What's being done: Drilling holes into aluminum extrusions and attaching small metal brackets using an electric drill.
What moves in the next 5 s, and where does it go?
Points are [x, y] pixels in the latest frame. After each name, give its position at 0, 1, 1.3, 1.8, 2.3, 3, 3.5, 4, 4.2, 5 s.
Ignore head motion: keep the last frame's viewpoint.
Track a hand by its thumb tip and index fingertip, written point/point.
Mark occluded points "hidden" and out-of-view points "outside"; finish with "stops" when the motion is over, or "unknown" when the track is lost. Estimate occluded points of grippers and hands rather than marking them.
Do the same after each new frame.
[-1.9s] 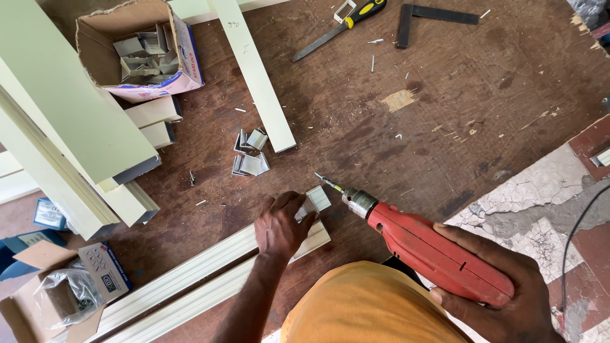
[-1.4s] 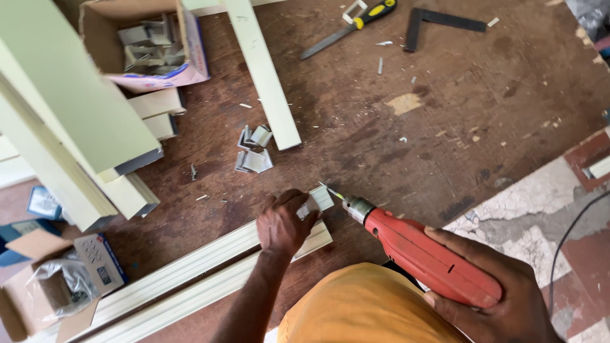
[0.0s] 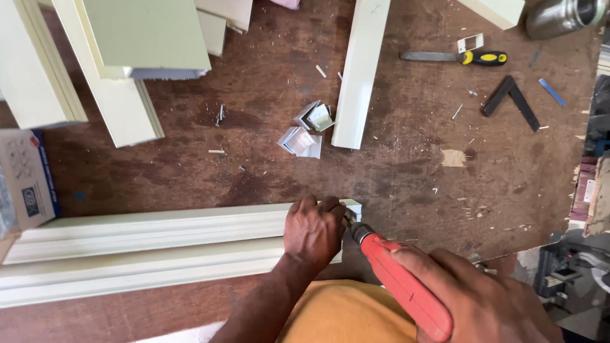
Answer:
red electric drill: [400, 281] [478, 318] outside outside outside outside [430, 321] [424, 306] [417, 301] [410, 285]
left hand: [343, 221]/[341, 214] [350, 235]/[352, 208] [316, 198]/[325, 179] [336, 234]/[334, 227] [363, 247]/[360, 225] [287, 234]/[280, 197] [271, 243]/[262, 205] [273, 235]/[271, 206] [269, 235]/[271, 206] [273, 240]/[267, 203]
right hand: [423, 310]/[405, 240] outside/[488, 294] outside/[484, 328] outside outside outside/[479, 326] outside/[447, 297] outside/[432, 276] [429, 342]/[431, 275] [429, 319]/[423, 258]

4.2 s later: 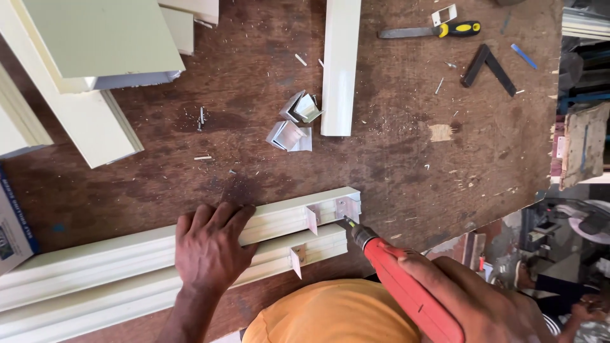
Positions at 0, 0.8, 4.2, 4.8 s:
red electric drill: [406, 284] [397, 268] [432, 290] [402, 270]
left hand: [249, 239]/[246, 208] [253, 243]/[242, 205] [307, 139]/[307, 129] [301, 123]/[296, 118]
right hand: [422, 323]/[416, 255] [420, 300]/[407, 239] [445, 310]/[422, 279] [407, 274]/[408, 264]

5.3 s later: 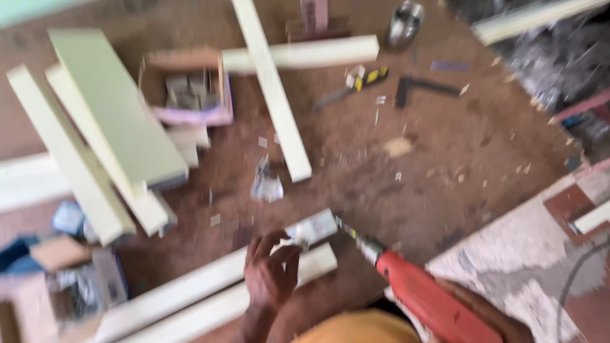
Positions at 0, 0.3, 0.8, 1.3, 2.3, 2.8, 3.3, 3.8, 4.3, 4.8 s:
red electric drill: [414, 297] [424, 317] [426, 318] [421, 316] [421, 314] [423, 313] [419, 317] stops
small metal angle bracket: [297, 238] [305, 267] [302, 273] [301, 277] [267, 249] [250, 236] stops
small metal angle bracket: [273, 190] [273, 190] [273, 190] [273, 190] [276, 192] [301, 224] [305, 284] stops
left hand: [292, 256]/[294, 251] [298, 277]/[303, 277] [308, 284]/[297, 265] [309, 284]/[298, 264] [272, 204]/[271, 203] [288, 232]/[291, 236] [293, 281]/[296, 275] [310, 284]/[302, 263] [316, 288]/[307, 266] [316, 289]/[308, 266]

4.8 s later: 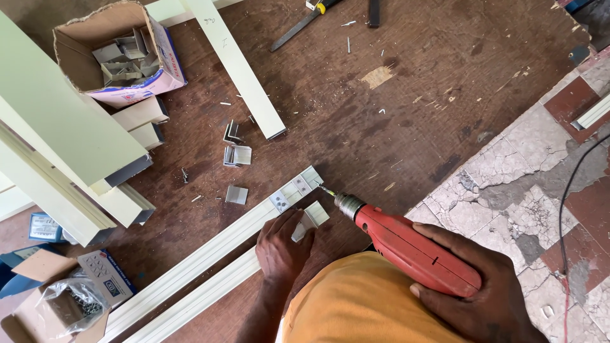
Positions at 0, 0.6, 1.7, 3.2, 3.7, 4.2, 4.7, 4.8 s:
red electric drill: [410, 246] [411, 247] [402, 245] [358, 232] [343, 232] [335, 238] [329, 229] [354, 227]
small metal angle bracket: [302, 227] [304, 226] [306, 226] hidden hidden hidden hidden [307, 211]
left hand: [312, 231]/[300, 211] [312, 231]/[301, 213] [314, 231]/[302, 212] [311, 222]/[304, 208] stops
right hand: [417, 290]/[421, 229] [416, 289]/[419, 227] [409, 289]/[412, 227] [376, 266]/[357, 204] [368, 258]/[335, 206] [364, 259]/[324, 209] [354, 255]/[325, 203] [379, 256]/[352, 199]

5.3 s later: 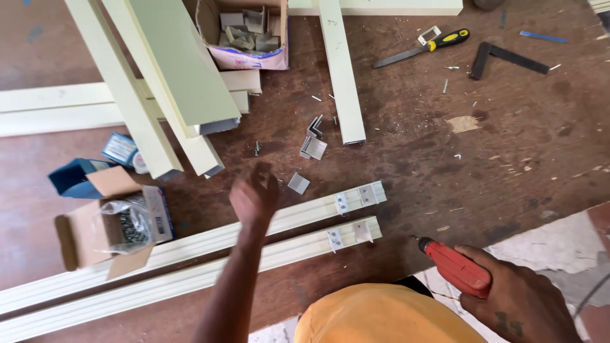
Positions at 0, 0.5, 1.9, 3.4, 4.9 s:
red electric drill: [456, 268] [449, 261] [471, 299] [416, 296] [417, 321]
left hand: [269, 176]/[270, 168] [256, 146]/[257, 140] [295, 228]/[304, 229] [356, 250]/[351, 229] [355, 250]/[356, 247]
right hand: [461, 301]/[462, 247] [459, 296]/[457, 244] [484, 334]/[483, 274] [431, 337]/[423, 269] outside/[428, 290]

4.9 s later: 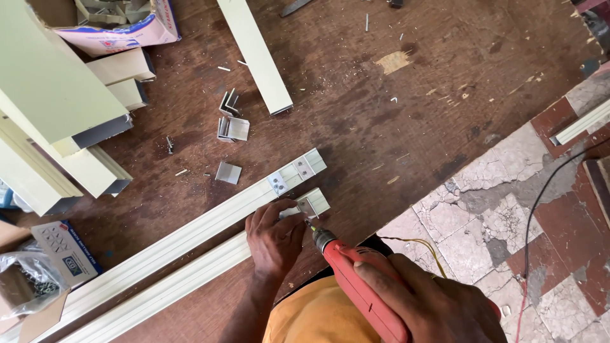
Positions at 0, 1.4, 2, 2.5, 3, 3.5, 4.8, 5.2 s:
red electric drill: [362, 286] [358, 274] [359, 276] [360, 284] [360, 287] [361, 281] [355, 262] [356, 259]
left hand: [302, 221]/[302, 217] [298, 217]/[298, 214] [297, 216]/[297, 214] [299, 217]/[298, 212] [299, 217]/[300, 212] [304, 224]/[298, 200] stops
right hand: [376, 311]/[369, 253] [376, 307]/[365, 243] [379, 309]/[367, 244] [378, 305]/[367, 250] [375, 311]/[367, 254] [375, 306]/[361, 249] [380, 295]/[347, 224] [373, 288]/[350, 221]

